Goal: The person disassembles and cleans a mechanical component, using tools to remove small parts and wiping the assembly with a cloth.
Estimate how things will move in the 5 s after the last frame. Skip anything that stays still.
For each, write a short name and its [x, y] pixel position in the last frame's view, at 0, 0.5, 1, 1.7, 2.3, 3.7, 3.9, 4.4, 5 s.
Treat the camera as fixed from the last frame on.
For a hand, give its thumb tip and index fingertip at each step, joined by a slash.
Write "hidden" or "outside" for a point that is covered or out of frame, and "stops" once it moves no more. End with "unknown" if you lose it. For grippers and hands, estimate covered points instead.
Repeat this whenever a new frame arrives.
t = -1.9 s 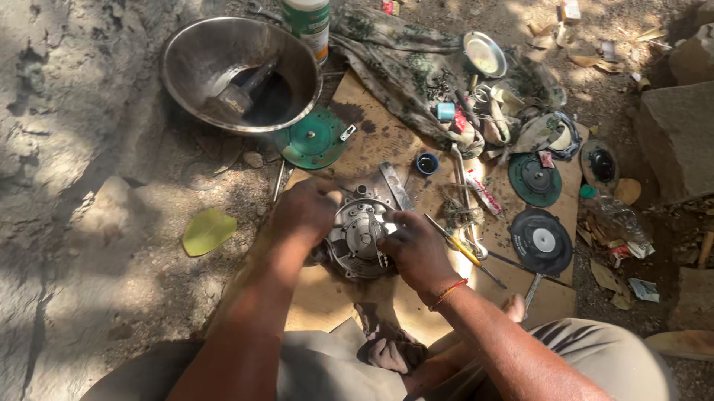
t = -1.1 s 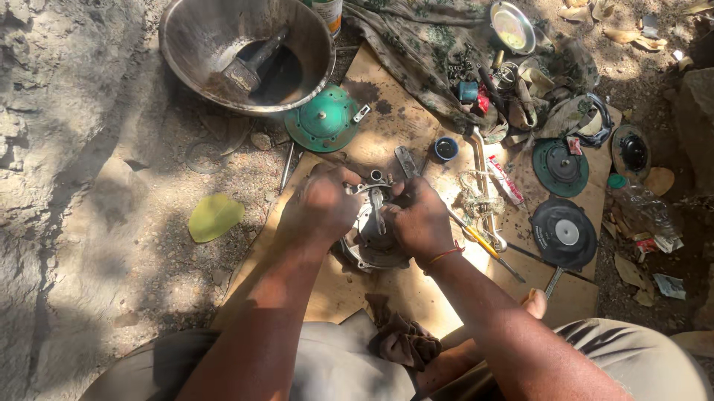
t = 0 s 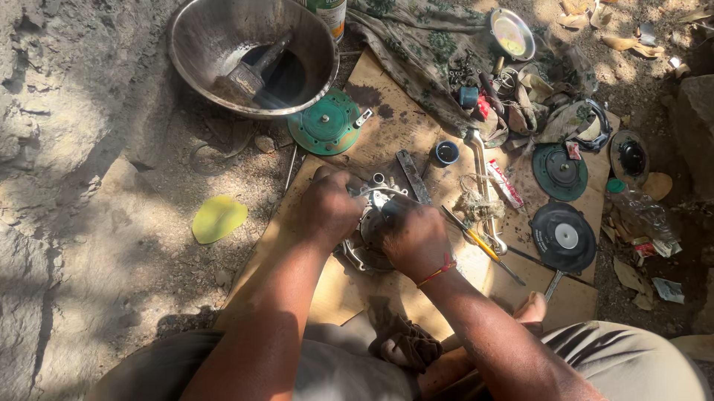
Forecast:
small blue cap: [446, 153] [446, 153] [447, 155] [344, 169] [253, 181] stops
left hand: [363, 195]/[357, 181] [364, 200]/[357, 198] [356, 178]/[345, 183] [364, 194]/[355, 190] [358, 192]/[351, 191] [356, 189]/[351, 195] stops
right hand: [378, 226]/[382, 214] [380, 222]/[389, 211] [450, 158]/[461, 133] [321, 155]/[321, 132] [275, 170]/[274, 147] [444, 122]/[447, 115] [467, 116]/[468, 120] [461, 100]/[460, 92] [465, 105]/[459, 96]

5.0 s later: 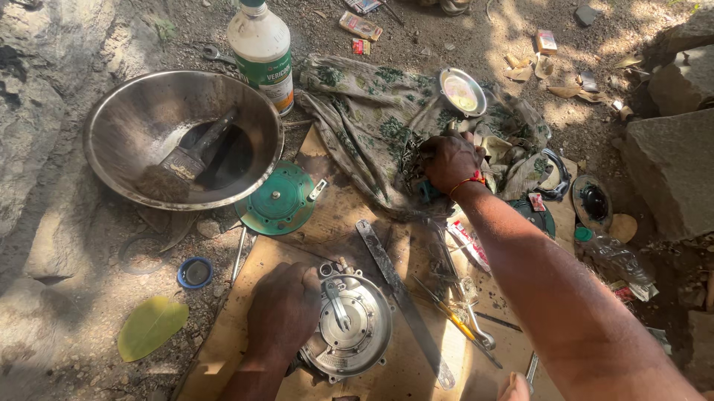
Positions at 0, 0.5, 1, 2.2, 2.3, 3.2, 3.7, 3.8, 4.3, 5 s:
clear plastic bottle with green cap: [617, 263] [617, 263] [617, 263] [617, 263] [617, 263] [617, 263] [617, 263] [617, 263] [659, 239] [455, 298]
left hand: [309, 273]/[305, 279] [306, 268]/[306, 274] [298, 268]/[306, 270] [309, 274]/[311, 268] [301, 267]/[305, 267] [301, 284]/[309, 284] [317, 277]/[320, 273] [314, 275]/[319, 270] [316, 275]/[321, 264] [279, 280]/[279, 266]
right hand: [427, 161]/[419, 152] [420, 157]/[429, 143] [434, 148]/[436, 168] outside/[328, 345] outside/[306, 385] [377, 374]/[378, 340] [635, 244]/[608, 246] [625, 244]/[597, 245] [645, 228]/[639, 228] [394, 270]/[401, 237]

